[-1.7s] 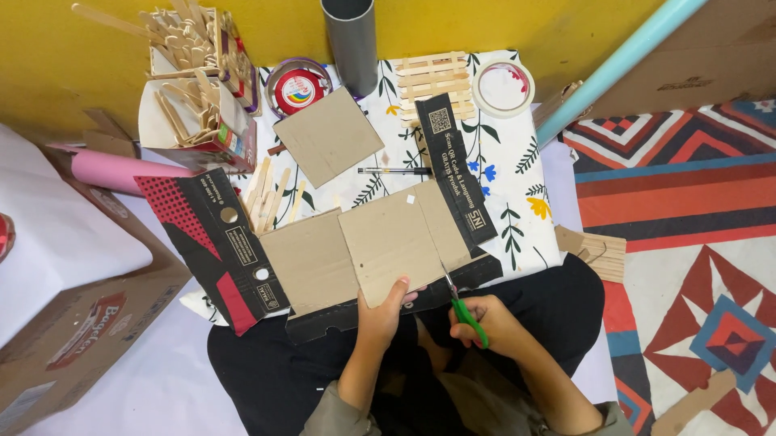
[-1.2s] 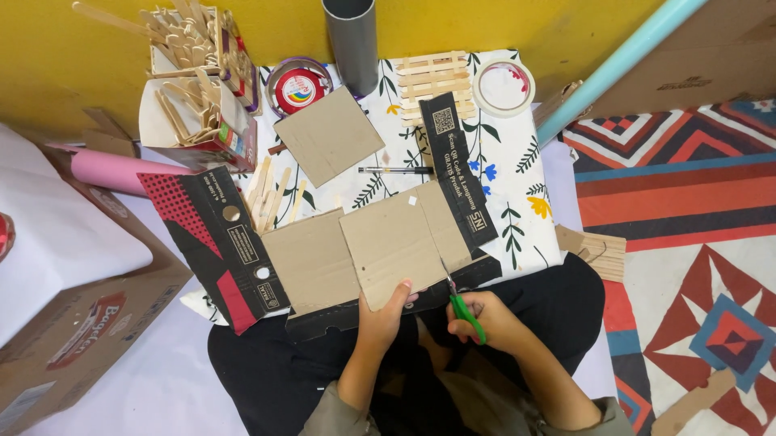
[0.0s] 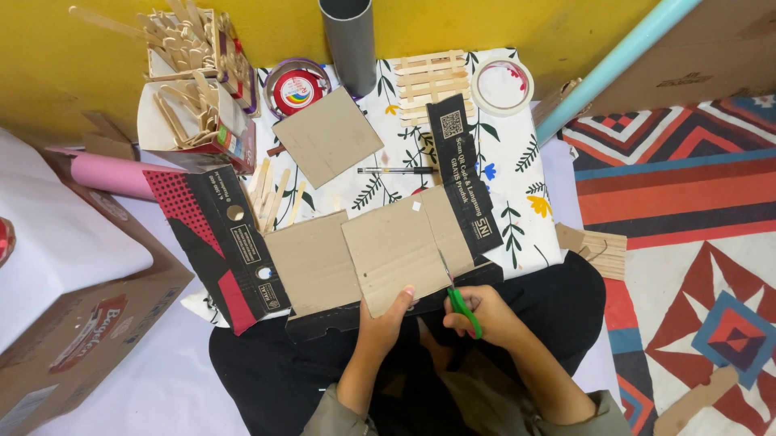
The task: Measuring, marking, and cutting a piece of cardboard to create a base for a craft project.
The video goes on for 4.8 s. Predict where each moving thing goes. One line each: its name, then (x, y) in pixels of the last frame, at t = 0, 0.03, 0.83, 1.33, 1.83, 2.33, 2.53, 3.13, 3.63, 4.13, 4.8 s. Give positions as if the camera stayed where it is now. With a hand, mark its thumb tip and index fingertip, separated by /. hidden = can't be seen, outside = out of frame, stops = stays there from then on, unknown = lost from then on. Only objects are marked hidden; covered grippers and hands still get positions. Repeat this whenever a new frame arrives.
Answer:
right hand: (442, 324)/(450, 319) (442, 324)/(450, 320) (442, 327)/(447, 315) (447, 336)/(449, 318) (437, 329)/(451, 320) (437, 326)/(444, 316) (437, 323)/(446, 318) (435, 321)/(447, 315) (435, 318)/(443, 308) stops

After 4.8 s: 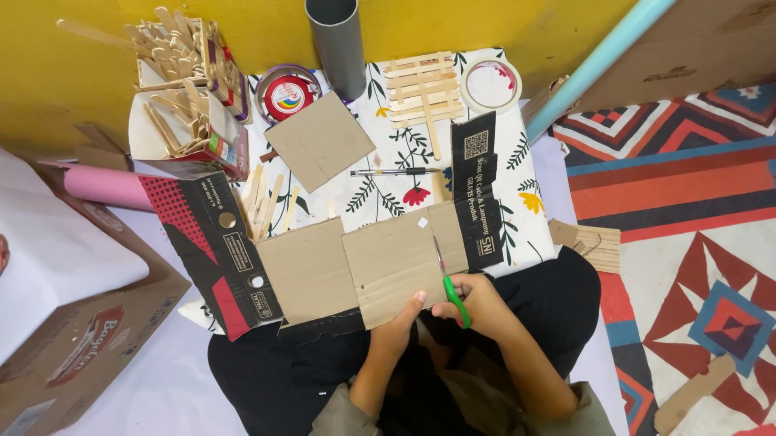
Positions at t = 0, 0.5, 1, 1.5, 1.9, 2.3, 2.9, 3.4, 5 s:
green-handled scissors: (449, 285) (449, 281) (448, 279) (448, 275) (446, 270) (445, 267) (445, 262) (445, 258) (762, 332)
cardboard square with a small hole: (394, 268) (395, 267) (395, 269) (395, 269) (394, 269) (394, 269) (395, 268) (394, 267) (366, 309)
flattened black and red cardboard box: (304, 270) (305, 269) (306, 270) (306, 270) (305, 269) (304, 268) (307, 268) (306, 267) (455, 303)
left hand: (419, 299)/(410, 285) (420, 299)/(409, 284) (421, 300)/(418, 293) (421, 298)/(420, 293) (420, 300)/(412, 287) (420, 299)/(415, 289) (422, 299)/(415, 285) (420, 299)/(413, 284) (337, 354)/(334, 327)
right hand: (432, 313)/(442, 306) (433, 308)/(437, 293) (431, 305)/(436, 293) (428, 300)/(432, 289) (428, 300)/(434, 284) (429, 297)/(435, 281) (425, 292)/(431, 274) (425, 286)/(431, 271) outside/(746, 279)

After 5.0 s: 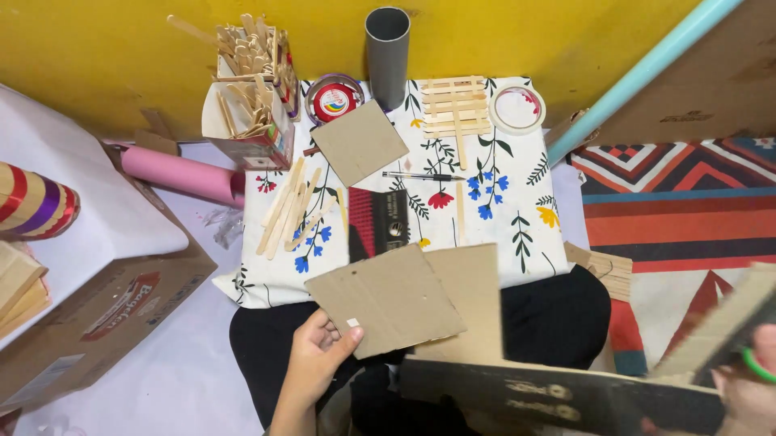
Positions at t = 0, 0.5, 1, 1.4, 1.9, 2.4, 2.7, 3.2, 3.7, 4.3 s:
green-handled scissors: (757, 363) (693, 330) (634, 300) (590, 277) (518, 213) (502, 209) (496, 201) (500, 207) stops
cardboard square with a small hole: (386, 300) (397, 246) (412, 237) (408, 240) (405, 236) (405, 236) (405, 236) (405, 236) (407, 237) (409, 231)
flattened black and red cardboard box: (466, 309) (559, 305) (644, 301) stops
wooden craft stick: hidden hidden hidden hidden hidden hidden hidden (355, 233) (345, 218) (379, 226)
left hand: (357, 336)/(356, 312) (372, 262)/(363, 247) (383, 260)/(372, 238) (382, 251)/(377, 244) (369, 242)/(371, 239) (379, 245)/(370, 237) (361, 241)/(361, 238) (354, 248)/(349, 238) (341, 243)/(340, 233) (376, 248)/(374, 246)

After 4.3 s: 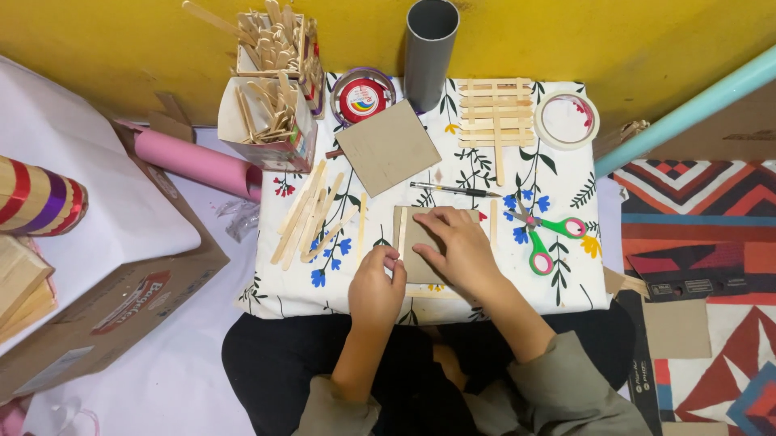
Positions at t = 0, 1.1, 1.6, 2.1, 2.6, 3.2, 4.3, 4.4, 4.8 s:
left hand: (397, 264)/(395, 261) (405, 285)/(396, 258) (395, 291)/(396, 259) (398, 286)/(394, 258) (398, 286)/(394, 259) (397, 287)/(393, 259) (385, 289)/(391, 258) stops
right hand: (417, 248)/(414, 219) (407, 252)/(406, 215) (404, 251)/(404, 214) (404, 252)/(405, 212) (404, 251)/(406, 210) (404, 252)/(406, 210) (400, 248)/(404, 207) (401, 248)/(403, 206) (430, 225)/(431, 202)

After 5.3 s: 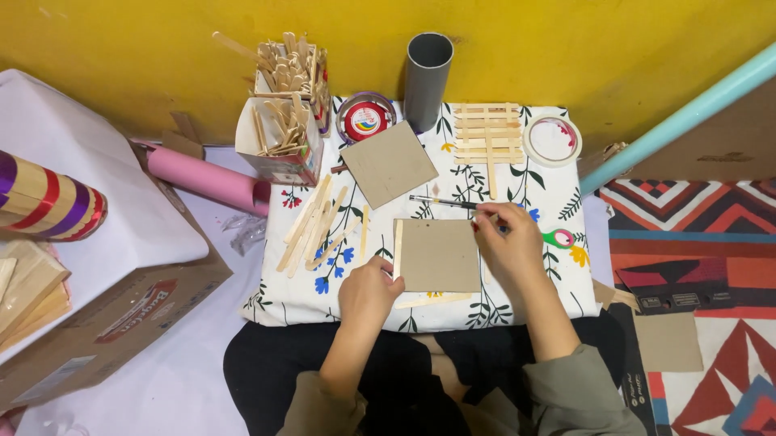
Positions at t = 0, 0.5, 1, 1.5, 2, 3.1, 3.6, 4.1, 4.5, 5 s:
white tape roll: (552, 140) (547, 139) (559, 214) (479, 315) (480, 327) (437, 316) (422, 319) (421, 318) (431, 311) (425, 295)
wooden craft stick: (398, 253) (362, 227) (357, 243) stops
left hand: (401, 281)/(389, 274) (393, 251)/(383, 232) (432, 279)/(409, 218) (478, 361)/(478, 345) (476, 381)/(488, 357) (454, 357)/(453, 330) (451, 352)/(443, 327) (446, 351)/(440, 325) (443, 340)/(431, 302) (421, 317)/(423, 302)
right hand: (477, 222)/(476, 212) (535, 167)/(540, 159) (574, 239)/(570, 227) (504, 308)/(492, 311) (462, 381)/(476, 292) (440, 378)/(446, 358) (452, 349)/(466, 347) (448, 351)/(447, 341) (449, 339)/(440, 315) (533, 273)/(542, 245)

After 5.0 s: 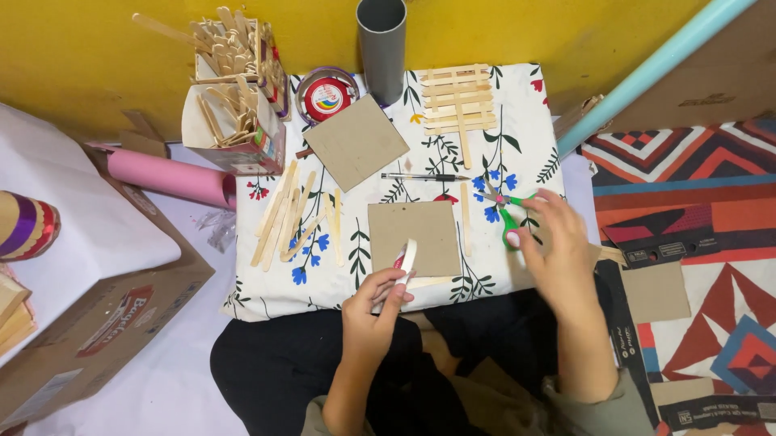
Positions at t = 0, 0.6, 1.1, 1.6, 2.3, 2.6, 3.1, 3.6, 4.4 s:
green-handled scissors: (504, 207) (512, 213) (508, 221) (499, 291) (479, 277) (504, 271) (452, 303) stops
white tape roll: (403, 269) (393, 256) (397, 257) (409, 257) (421, 270) (419, 265) (424, 277) stops
left hand: (403, 291)/(404, 276) (385, 265)/(387, 258) (389, 260)/(393, 256) (406, 260)/(412, 257) (433, 269)/(435, 251) (428, 263)/(430, 266) (434, 269)/(437, 270) stops
right hand: (517, 236)/(525, 207) (519, 252)/(528, 209) (513, 246)/(529, 226) (473, 320)/(476, 279) (433, 271)/(454, 265) (459, 279)/(479, 264) (426, 340)/(439, 301) (425, 340)/(439, 302) (431, 332)/(448, 309)

